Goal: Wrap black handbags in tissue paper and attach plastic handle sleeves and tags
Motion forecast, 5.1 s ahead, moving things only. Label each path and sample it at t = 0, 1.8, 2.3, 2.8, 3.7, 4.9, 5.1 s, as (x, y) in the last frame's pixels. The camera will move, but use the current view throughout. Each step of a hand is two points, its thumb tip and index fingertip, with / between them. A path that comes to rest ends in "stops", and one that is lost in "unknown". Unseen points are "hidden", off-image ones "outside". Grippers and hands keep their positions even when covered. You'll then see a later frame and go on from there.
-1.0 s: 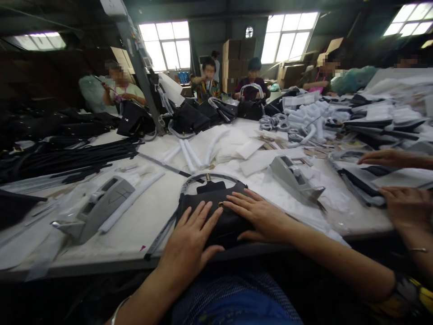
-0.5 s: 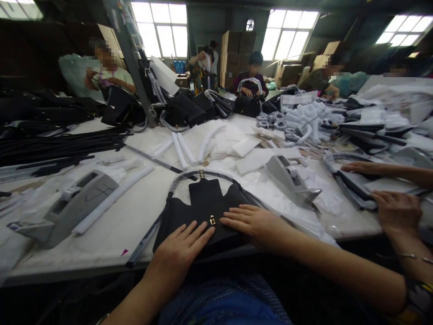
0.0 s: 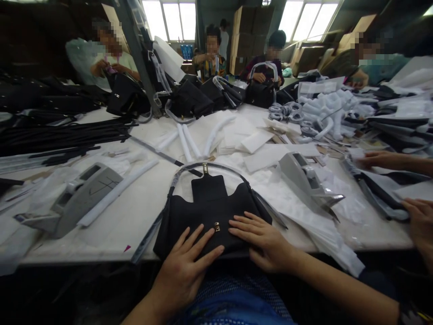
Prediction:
black handbag: (211, 221) (211, 204) (211, 204) (214, 220) stops
white tissue paper sheet: hidden hidden (220, 128) (217, 120) (200, 226) (207, 223) (207, 222)
right hand: (249, 249)/(230, 233) (205, 141)/(199, 134) (206, 133)/(207, 130) (227, 122)/(230, 123) (224, 258)/(206, 234) (229, 234)/(217, 219) (228, 230)/(216, 221)

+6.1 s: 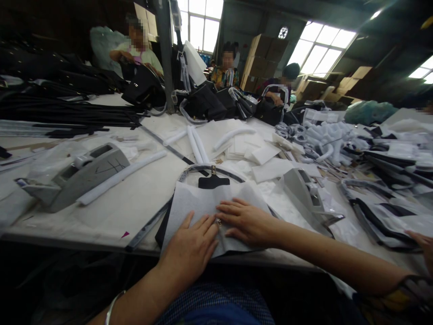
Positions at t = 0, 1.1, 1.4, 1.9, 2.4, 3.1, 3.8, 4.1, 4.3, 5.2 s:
black handbag: (214, 217) (214, 217) (214, 217) (214, 217) (214, 217) (214, 217) (219, 202) (219, 207) (219, 213) (217, 219)
white tissue paper sheet: (213, 218) (215, 217) (215, 215) (216, 215) (216, 216) (217, 208) (220, 194) (220, 199) (219, 207) (218, 213)
left hand: (216, 240)/(220, 227) (208, 243)/(211, 217) (210, 243)/(211, 218) (211, 244)/(211, 217) (212, 243)/(212, 216) (196, 218)/(203, 208) (206, 190)/(205, 188) (207, 189)/(207, 189) (207, 193)/(204, 189) (217, 232)/(218, 203)
right hand: (227, 234)/(216, 217) (232, 234)/(219, 213) (224, 219)/(215, 218) (229, 230)/(218, 216) (231, 236)/(218, 215) (235, 214)/(228, 200) (236, 189)/(235, 191) (234, 190)/(231, 190) (231, 195)/(230, 195) (229, 198)/(233, 200)

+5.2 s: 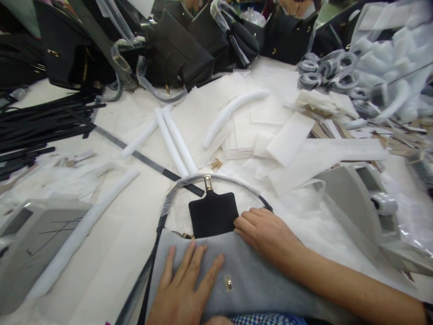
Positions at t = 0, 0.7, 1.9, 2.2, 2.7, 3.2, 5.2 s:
black handbag: (223, 269) (225, 251) (220, 260) (219, 265) (221, 267) (223, 266) (224, 265)
white tissue paper sheet: (223, 273) (225, 258) (219, 271) (218, 275) (221, 272) (223, 271) (224, 266)
rectangular white foam pad: (290, 138) (290, 138) (290, 138) (290, 138) (290, 138) (278, 145) hidden
left hand: (225, 320)/(220, 259) (224, 293)/(224, 258) (224, 320)/(232, 302) (223, 319)/(234, 302) stops
right hand: (237, 229)/(242, 232) (209, 190)/(207, 180) (234, 282)/(219, 273) (228, 285)/(227, 282) (228, 269)/(223, 260) (298, 147)/(276, 138) (233, 119)/(219, 108)

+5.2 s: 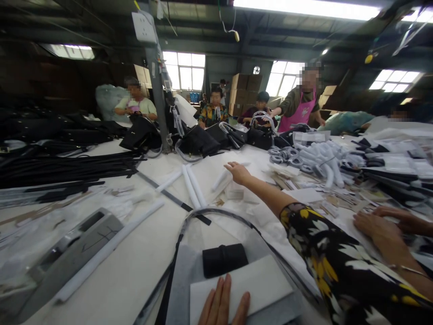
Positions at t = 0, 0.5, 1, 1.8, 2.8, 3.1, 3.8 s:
black handbag: (229, 284) (229, 284) (223, 287) (224, 284) (218, 292) (212, 297) (206, 275)
white tissue paper sheet: (229, 286) (229, 286) (219, 282) (218, 282) (211, 292) (205, 293) (204, 266)
rectangular white foam pad: hidden (240, 291) (249, 287) (244, 300) (241, 306) (231, 313) (228, 282)
white foam handle sleeve: (225, 176) (215, 182) outside hidden hidden hidden hidden
right hand: (233, 174)/(225, 168) (241, 182)/(236, 175) outside (275, 312)/(259, 296) outside outside outside

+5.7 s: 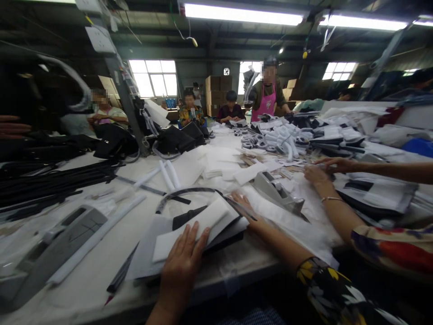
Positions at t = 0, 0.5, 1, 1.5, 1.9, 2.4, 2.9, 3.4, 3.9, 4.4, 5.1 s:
black handbag: (189, 239) (193, 241) (184, 249) (183, 252) (181, 252) (184, 253) (185, 255) (183, 252) stops
white tissue paper sheet: (184, 238) (189, 242) (177, 251) (177, 255) (175, 254) (179, 253) stops
rectangular white foam pad: (191, 229) (198, 237) (188, 249) (188, 248) (184, 250) (188, 244) (189, 250) (187, 251) (186, 249) (188, 247) (189, 246)
small white tag packet: hidden hidden (201, 187) (200, 185) (216, 229) (226, 254) (227, 256) (223, 244) (224, 246) (221, 245) (221, 240)
left hand: (193, 249)/(207, 230) (198, 256)/(216, 239) (195, 273)/(209, 251) (190, 271)/(209, 250) (192, 267)/(208, 246) (197, 264)/(208, 245) (218, 276)/(225, 252) (222, 275)/(224, 250) (218, 273)/(224, 251) (220, 269)/(220, 245) (217, 258)/(219, 244)
right hand: (224, 203)/(224, 197) (218, 197)/(213, 196) (194, 206)/(200, 201) (196, 196)/(200, 193) (225, 230)/(210, 231) (234, 251)/(217, 249) (239, 256)/(228, 254) (201, 226)/(201, 223) (228, 235)/(217, 227) (237, 260)/(226, 263) (251, 285)/(241, 271)

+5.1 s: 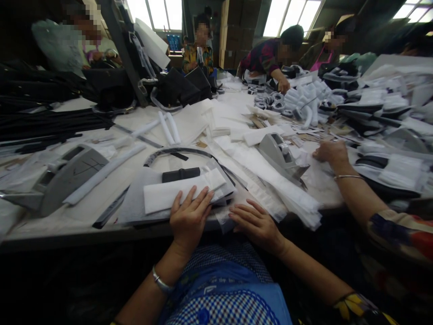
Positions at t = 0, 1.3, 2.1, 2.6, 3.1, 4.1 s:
right hand: (236, 226)/(229, 215) (213, 183)/(210, 184) (221, 171)/(223, 167) (284, 145)/(289, 155) unknown

